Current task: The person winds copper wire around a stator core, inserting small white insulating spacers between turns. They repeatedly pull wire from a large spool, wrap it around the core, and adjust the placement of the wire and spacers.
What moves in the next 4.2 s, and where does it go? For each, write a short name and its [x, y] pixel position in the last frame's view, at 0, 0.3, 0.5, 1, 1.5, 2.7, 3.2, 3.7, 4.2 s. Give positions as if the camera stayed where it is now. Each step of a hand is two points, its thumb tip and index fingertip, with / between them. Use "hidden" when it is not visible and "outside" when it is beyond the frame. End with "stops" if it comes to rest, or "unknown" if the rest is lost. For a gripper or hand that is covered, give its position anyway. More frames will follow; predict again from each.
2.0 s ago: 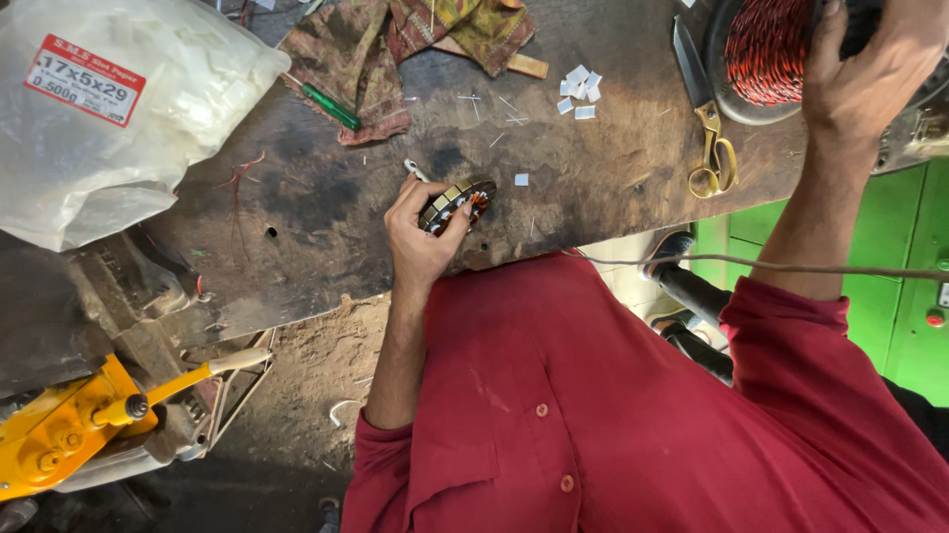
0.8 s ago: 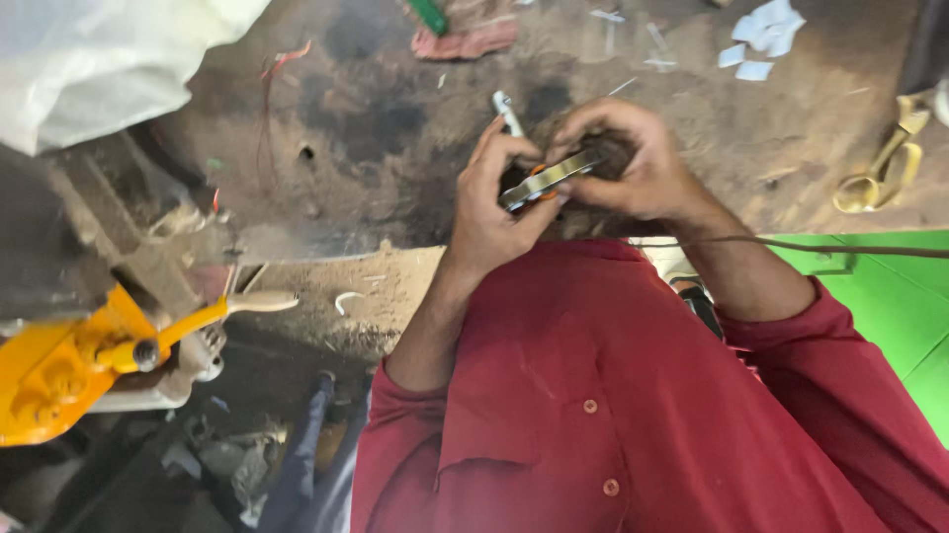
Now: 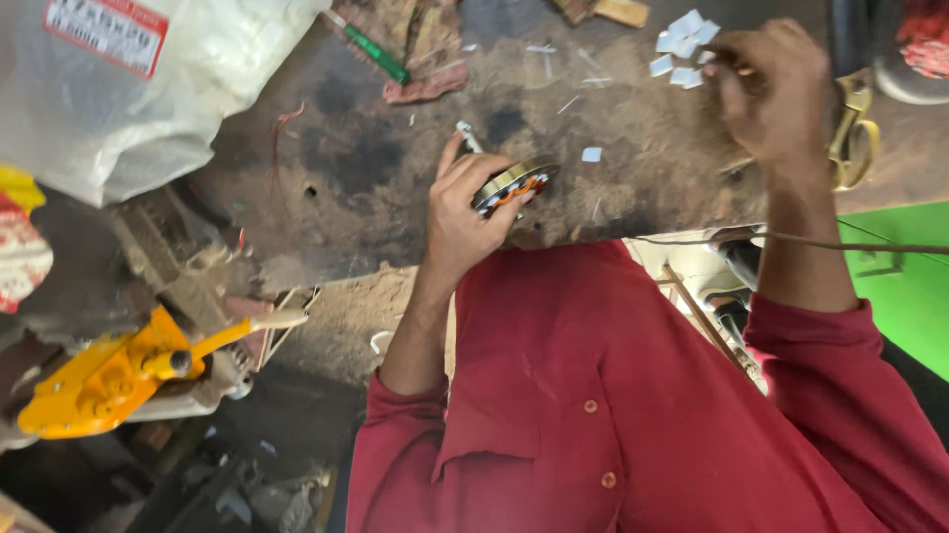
round stator core with copper windings and shaft: [513, 187] [507, 180] [514, 177] [515, 174] [508, 181] [525, 199] [535, 194] stops
small white insulating spacer: [706, 58] [743, 61] [662, 114] hidden hidden [560, 193] outside outside outside
right hand: [735, 78]/[727, 59] [750, 80]/[754, 68] [677, 118]/[690, 111] [549, 197]/[506, 179] [580, 182]/[570, 169] [578, 202]/[576, 194] outside outside outside

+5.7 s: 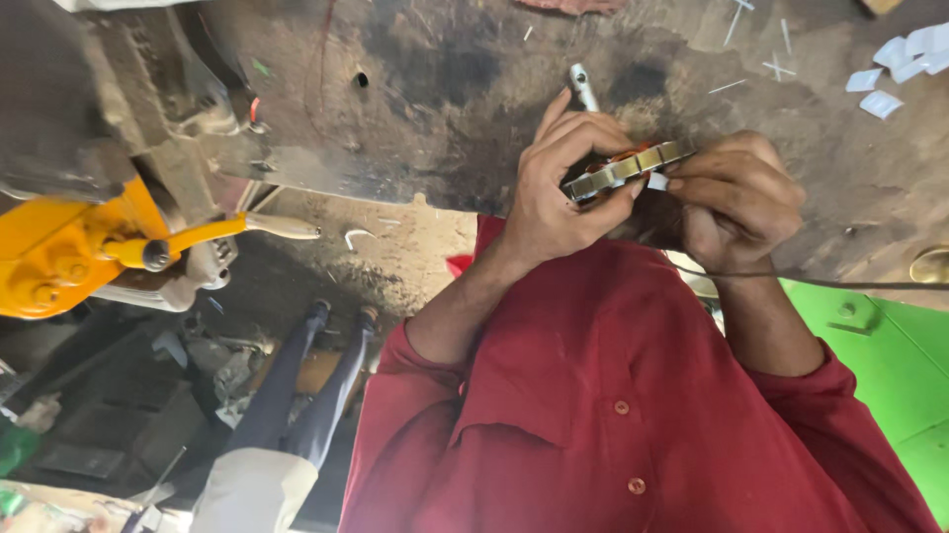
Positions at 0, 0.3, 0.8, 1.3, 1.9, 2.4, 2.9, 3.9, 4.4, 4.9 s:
round stator core with copper windings and shaft: [627, 170] [624, 164] [628, 161] [635, 153] [643, 153] [642, 169] [642, 193] [663, 211] [698, 228] [726, 235]
small white insulating spacer: [657, 182] [654, 173] [652, 168] [655, 160] hidden hidden hidden hidden hidden hidden
small white insulating spacer: hidden hidden hidden hidden hidden hidden hidden [788, 154] [743, 224] outside
left hand: [633, 184]/[625, 157] [630, 181]/[625, 147] [631, 180]/[628, 146] [636, 176]/[628, 140] [641, 182]/[634, 135] [648, 189]/[658, 144] [659, 207]/[667, 177] [681, 212]/[668, 171] [704, 234]/[697, 197] [735, 231]/[728, 202]
right hand: [684, 180]/[678, 183] [667, 180]/[669, 183] [665, 180]/[667, 174] [675, 171]/[670, 168] [671, 174]/[671, 175] [676, 177]/[710, 147] [679, 189]/[700, 134] [870, 202]/[878, 180] [823, 281]/[829, 272] outside

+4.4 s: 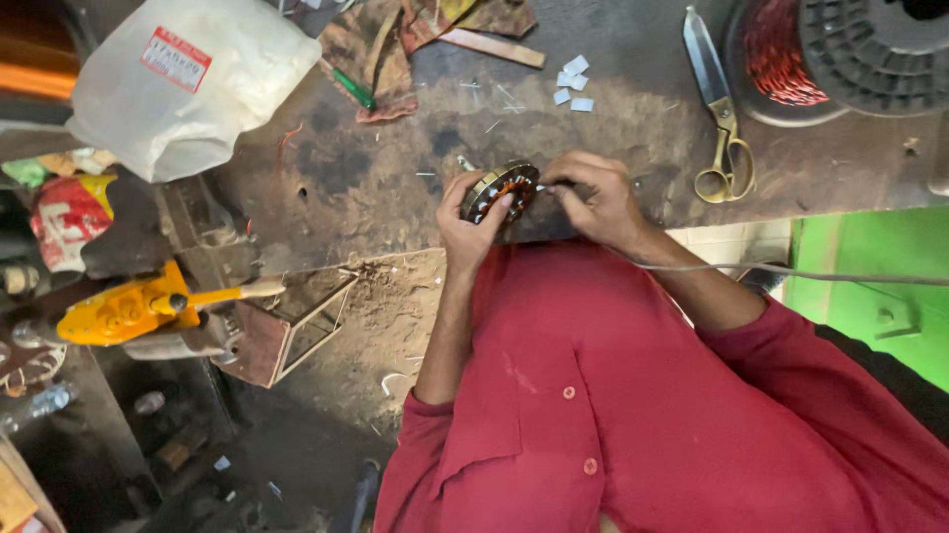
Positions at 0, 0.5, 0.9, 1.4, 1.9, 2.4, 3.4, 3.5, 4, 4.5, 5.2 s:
small white insulating spacer: [541, 188] [664, 135] outside [891, 36] [892, 30] [891, 35] [946, 21] outside [924, 21] [601, 163] [528, 195]
left hand: [506, 197]/[487, 177] [514, 185]/[502, 172] [519, 186]/[507, 176] [519, 191]/[507, 181] stops
right hand: [559, 187]/[548, 177] [676, 140]/[679, 133] outside [897, 56]/[907, 37] [899, 49]/[901, 33] [898, 51]/[903, 38] [932, 46]/outside outside [920, 35]/[932, 26] [622, 161]/[618, 152] [547, 199]/[539, 194]

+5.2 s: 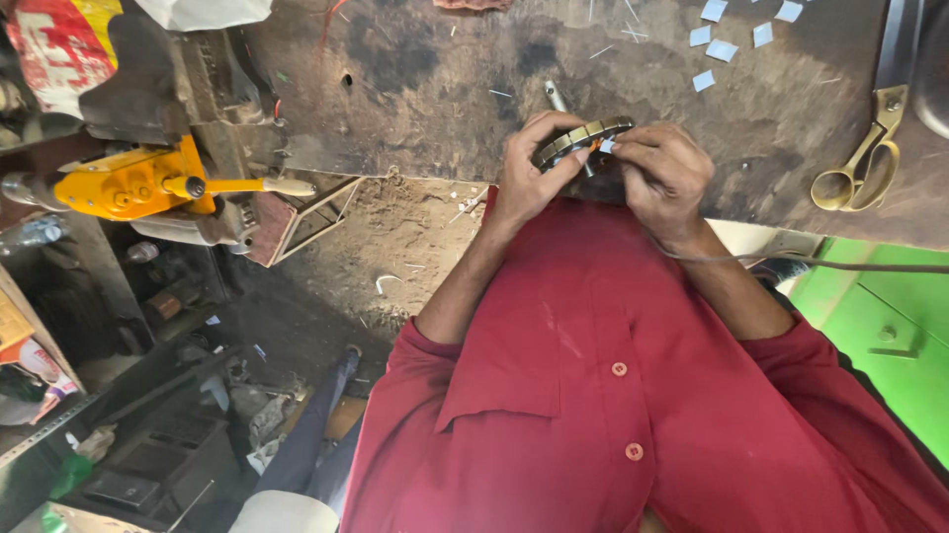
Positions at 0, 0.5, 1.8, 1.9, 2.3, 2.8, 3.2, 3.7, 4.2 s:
left hand: [583, 154]/[583, 130] [593, 154]/[585, 137] [592, 156]/[580, 141] [594, 155]/[582, 139] [601, 149]/[591, 133] [599, 152]/[593, 137] [602, 150]/[593, 134] [598, 154]/[600, 132] [592, 155]/[595, 135]
right hand: [626, 156]/[622, 149] [625, 145]/[623, 146] [626, 153]/[613, 149] [631, 150]/[617, 145] [636, 146]/[622, 137] [635, 149]/[619, 142] [639, 153]/[626, 144] [607, 150]/[623, 103] [603, 150]/[609, 109]

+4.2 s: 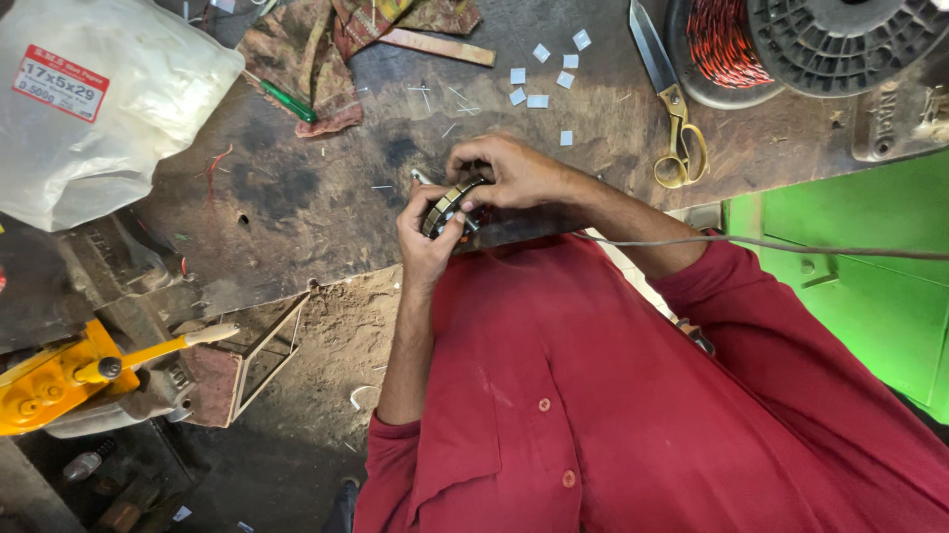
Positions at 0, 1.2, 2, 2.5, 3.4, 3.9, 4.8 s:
small white insulating spacer: [566, 138] hidden [486, 180] [484, 189] [476, 197] hidden hidden
right hand: [465, 207]/[456, 175] [562, 158]/[563, 146] [485, 186]/[478, 181] [481, 190]/[476, 192] [477, 209]/[465, 203] [473, 218]/[456, 211] [469, 210]/[455, 176]

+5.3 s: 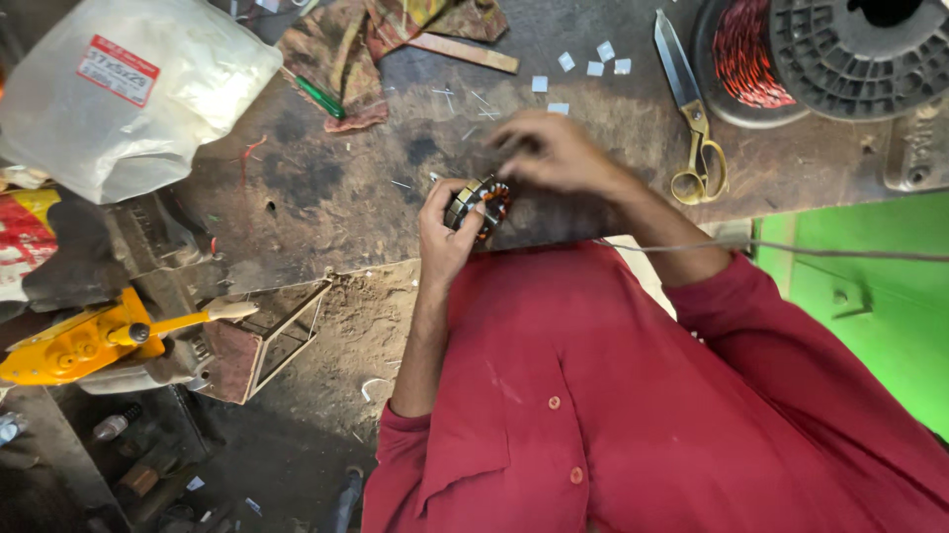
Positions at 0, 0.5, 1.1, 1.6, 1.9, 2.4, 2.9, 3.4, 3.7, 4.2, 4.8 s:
round stator core with copper windings and shaft: [477, 207] [465, 210] [459, 205] [458, 204] [455, 206] [453, 211] [455, 210] [453, 208] [454, 210] [454, 207] [449, 215]
small white insulating spacer: [623, 67] [565, 122] [493, 191] [484, 196] [478, 199] [473, 203] [476, 201] hidden hidden hidden hidden
left hand: [479, 206]/[473, 187] [471, 209]/[447, 192] [467, 213]/[451, 194] [465, 210]/[450, 197] [465, 212]/[450, 202] [466, 213]/[453, 206] [465, 214]/[452, 207] [465, 213]/[451, 205] [464, 215]/[449, 207] [462, 214]/[454, 202] [463, 214]/[457, 200]
right hand: [518, 160]/[507, 135] [616, 82]/[619, 73] [502, 190]/[493, 183] [491, 192]/[485, 195] [489, 200]/[479, 200] [486, 205]/[476, 202] [485, 203]/[480, 203] [481, 205]/[472, 205] [492, 207]/[477, 206] [473, 197]/[463, 165] [466, 196]/[456, 181]

